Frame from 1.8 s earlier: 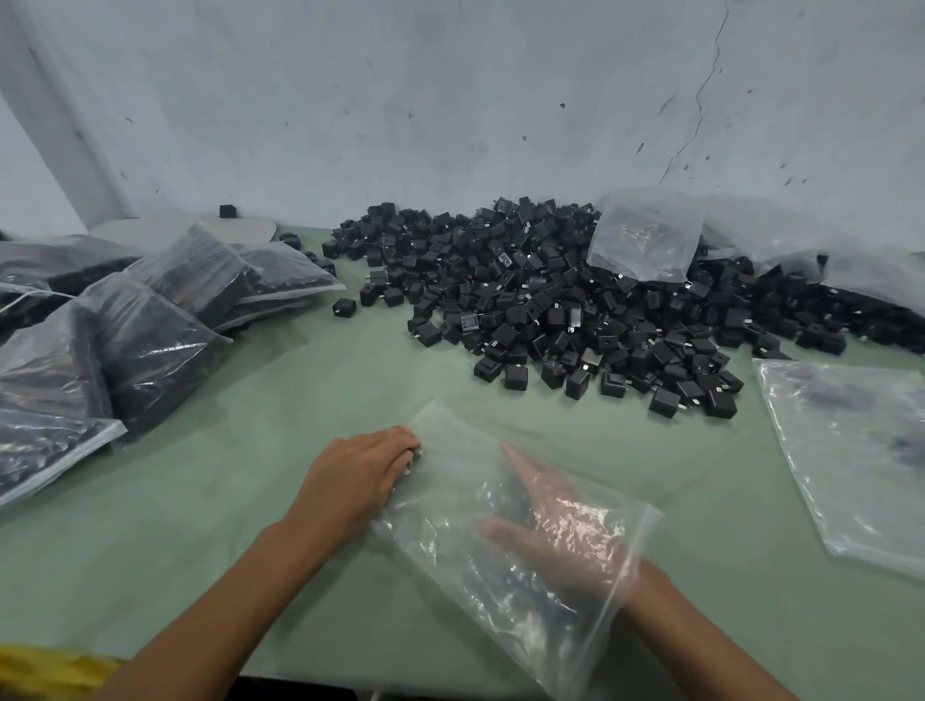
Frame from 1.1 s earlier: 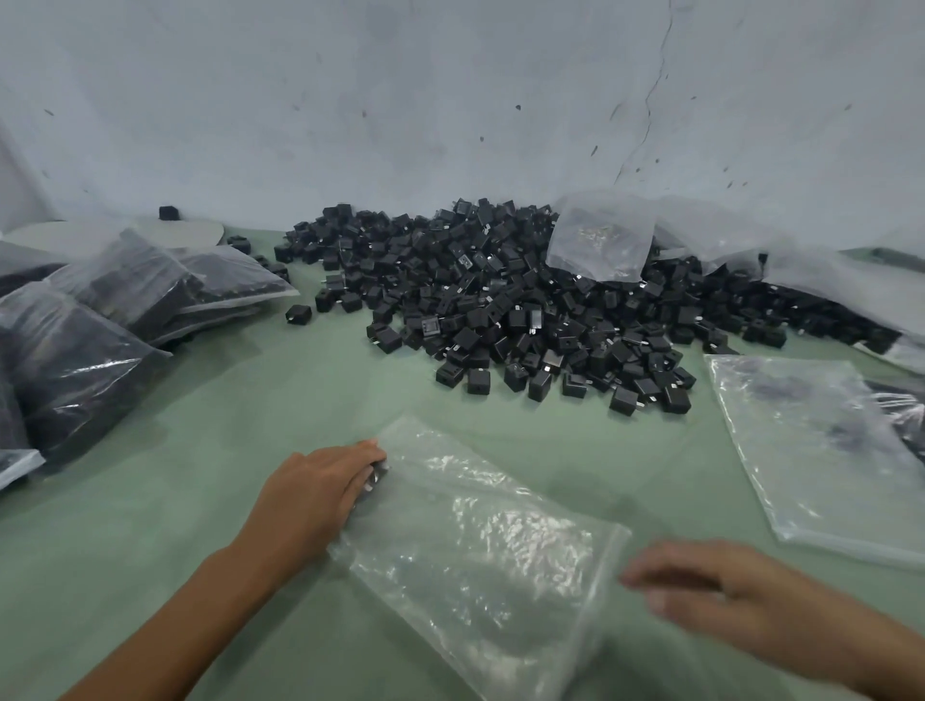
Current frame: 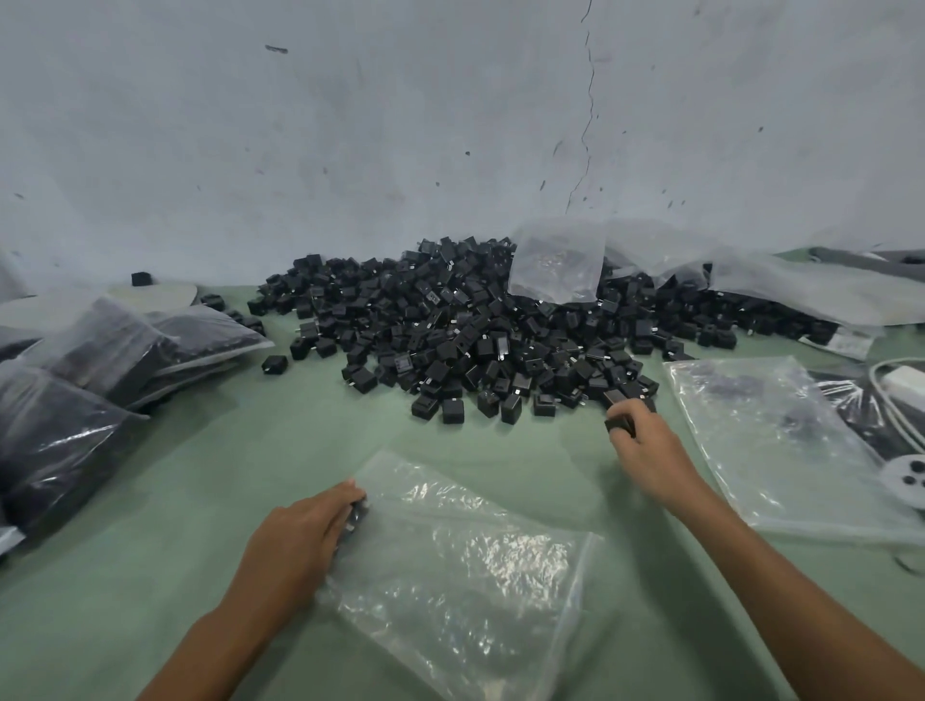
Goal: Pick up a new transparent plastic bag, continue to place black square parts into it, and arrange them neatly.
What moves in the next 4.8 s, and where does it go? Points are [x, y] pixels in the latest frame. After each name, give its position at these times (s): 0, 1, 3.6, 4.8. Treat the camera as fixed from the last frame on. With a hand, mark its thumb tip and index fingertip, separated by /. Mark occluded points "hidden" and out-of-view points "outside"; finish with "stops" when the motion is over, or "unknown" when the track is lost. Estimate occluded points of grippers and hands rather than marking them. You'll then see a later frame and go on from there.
transparent zip bag: [455, 578] [456, 557] [455, 578] [461, 578]
black square part: [620, 423] [432, 514] hidden hidden
black square part: [512, 409] [512, 409] [512, 409] [597, 438]
left hand: [342, 508]/[360, 500] [345, 505]/[364, 500] [354, 458]/[347, 496] [352, 459]/[353, 492]
right hand: [614, 431]/[606, 422] [440, 525]/[421, 508] [415, 538]/[410, 479] [590, 434]/[585, 416]

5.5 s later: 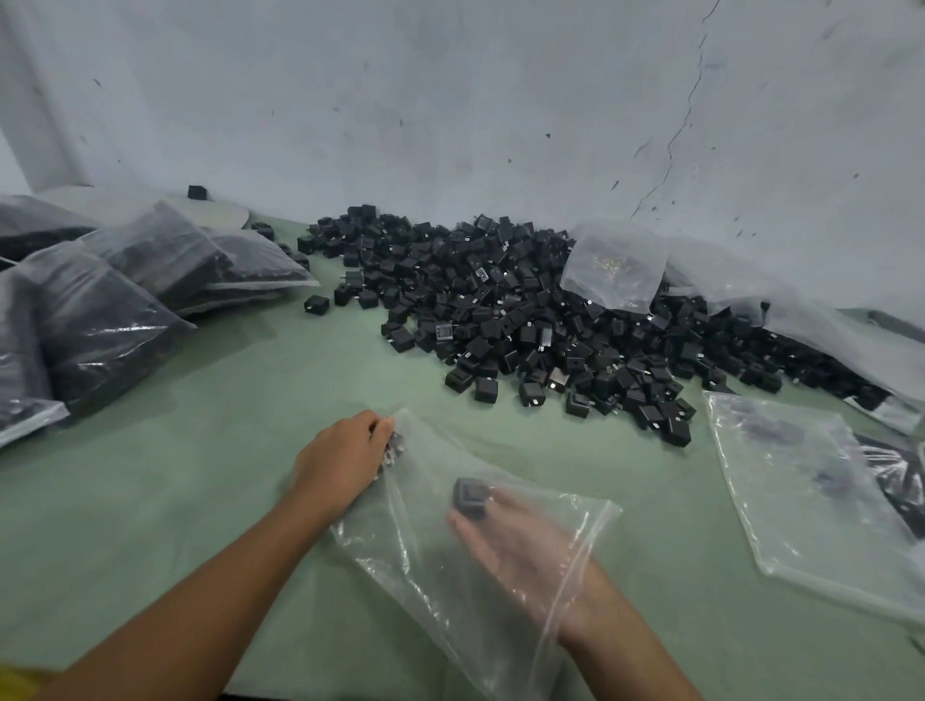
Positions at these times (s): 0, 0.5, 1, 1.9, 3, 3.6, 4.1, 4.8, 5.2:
transparent zip bag: [470, 546] [469, 548] [471, 544] [467, 543] [454, 547] [465, 548] [464, 562] [464, 571] [465, 569]
black square part: [471, 497] [425, 442] [414, 438] [399, 429] [396, 435] hidden hidden hidden hidden
left hand: [385, 413]/[379, 441] [386, 413]/[378, 441] [383, 414]/[376, 442] [361, 416]/[380, 411] [383, 421]/[383, 423] [398, 412]/[402, 417] [418, 417]/[406, 432] [416, 416]/[409, 441] [415, 417]/[414, 438]
right hand: [471, 516]/[458, 501] [416, 466]/[414, 438] [434, 445]/[409, 440] [396, 413]/[396, 463] [396, 461]/[408, 423] [401, 461]/[407, 429] [417, 465]/[404, 460] [413, 487]/[417, 447] [405, 483]/[415, 448]

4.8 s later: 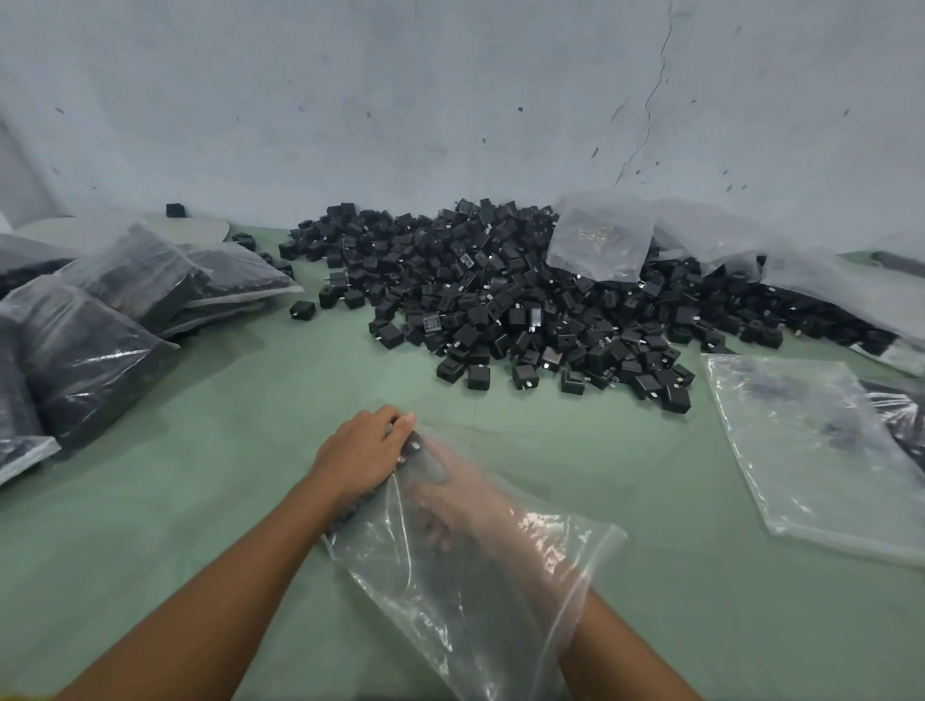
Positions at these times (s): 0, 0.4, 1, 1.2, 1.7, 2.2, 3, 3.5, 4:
black square part: [526, 376] [526, 376] [526, 376] [526, 376] [526, 376] [523, 378] [646, 634] [448, 478] [430, 457]
left hand: [407, 412]/[404, 437] [406, 413]/[408, 434] [394, 414]/[392, 424] stops
right hand: [409, 483]/[412, 443] [401, 480]/[409, 444] [396, 476]/[408, 442] [394, 476]/[406, 443] [588, 639]/[548, 579] [518, 394]/[514, 366] [679, 646]/[626, 619] [454, 496]/[441, 471] [436, 466]/[423, 455]

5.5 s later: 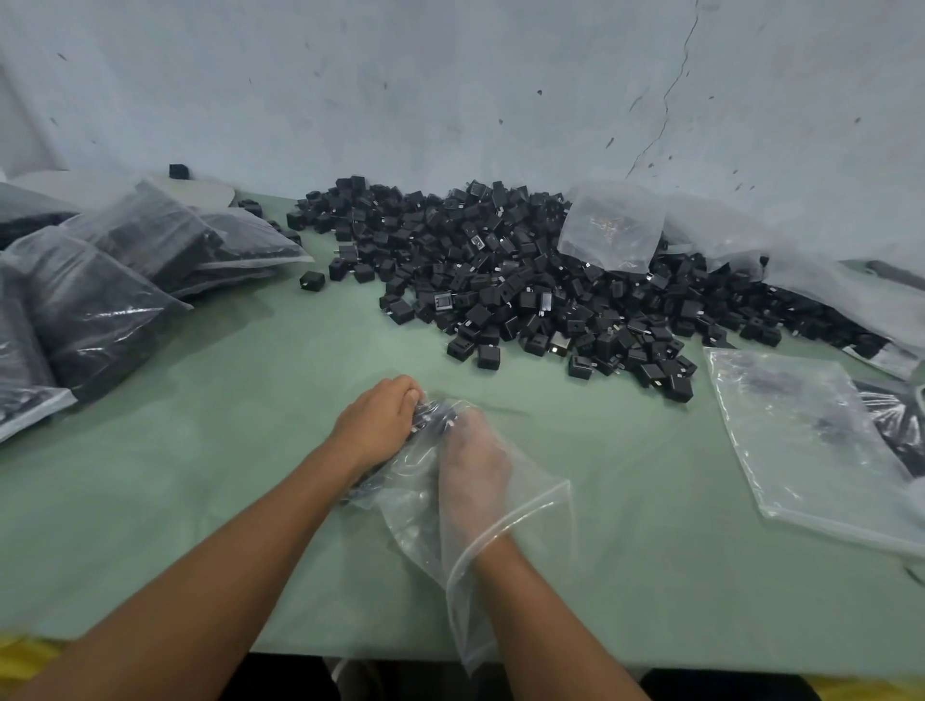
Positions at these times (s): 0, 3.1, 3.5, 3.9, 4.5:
transparent zip bag: [462, 506] [497, 524] [492, 533] [463, 512] [457, 520]
black square part: [441, 419] [432, 393] stops
left hand: [410, 387]/[417, 400] [391, 440]/[393, 421] [368, 443]/[364, 438] [363, 420]/[348, 403] [360, 420]/[348, 414]
right hand: [459, 429]/[452, 429] [443, 452]/[439, 429] [447, 428]/[422, 443] [424, 440]/[409, 432] [586, 372]/[570, 359]

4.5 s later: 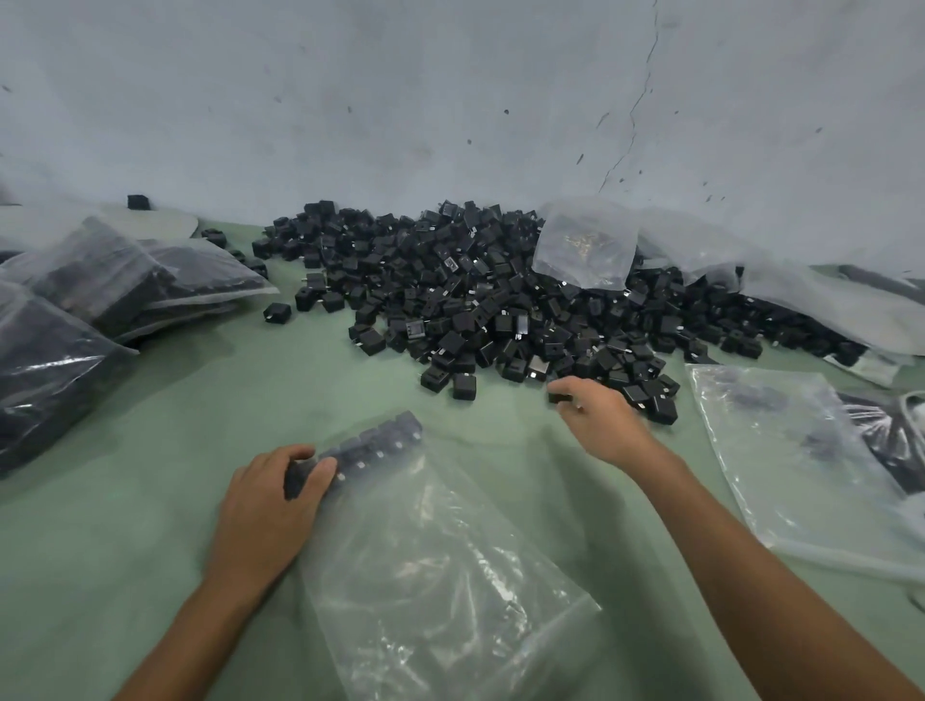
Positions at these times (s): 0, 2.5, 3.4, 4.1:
black square part: [559, 395] [337, 538] hidden hidden
black square part: hidden hidden [581, 397] [590, 369]
left hand: [323, 467]/[312, 460] [322, 617]/[337, 592] [288, 507]/[284, 483] [294, 511]/[287, 480]
right hand: [564, 401]/[547, 387] [313, 539]/[311, 536] [380, 646]/[363, 576] [570, 372]/[595, 358]

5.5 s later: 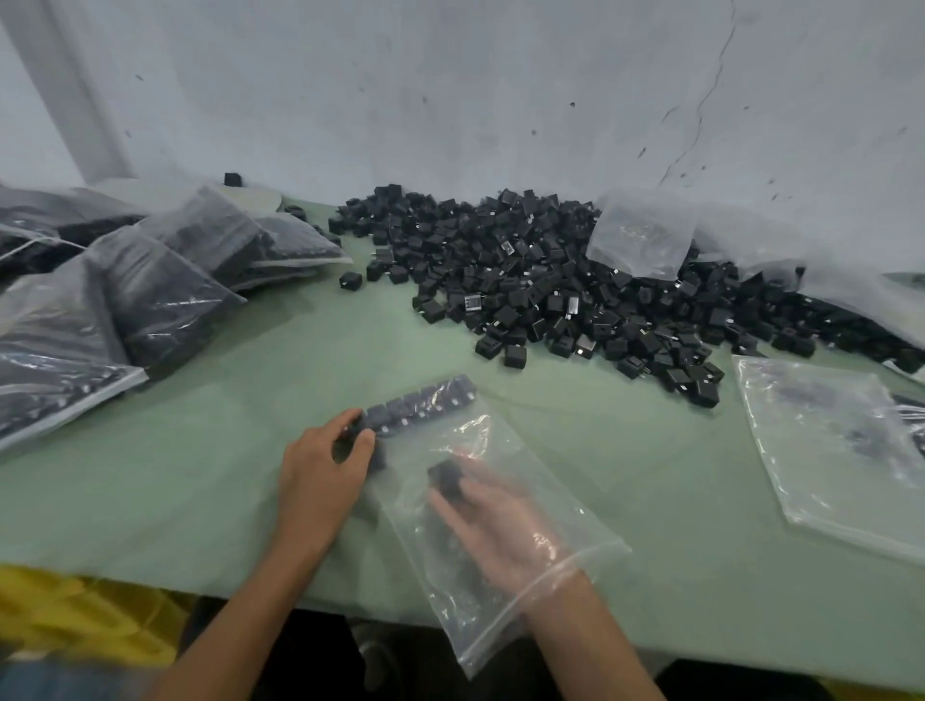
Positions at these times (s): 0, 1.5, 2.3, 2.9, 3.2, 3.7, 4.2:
black square part: [447, 478] [398, 447] hidden hidden hidden hidden hidden
black square part: [515, 356] [515, 356] [515, 356] [514, 352] [552, 362] [601, 640] [441, 454]
left hand: [367, 432]/[358, 413] [379, 421]/[356, 406] [381, 427]/[371, 399] stops
right hand: [454, 491]/[443, 467] [414, 443]/[403, 444] [541, 617]/[519, 622] [502, 359]/[515, 346] [556, 347]/[545, 352] [614, 692]/[566, 620] [438, 462]/[427, 437]

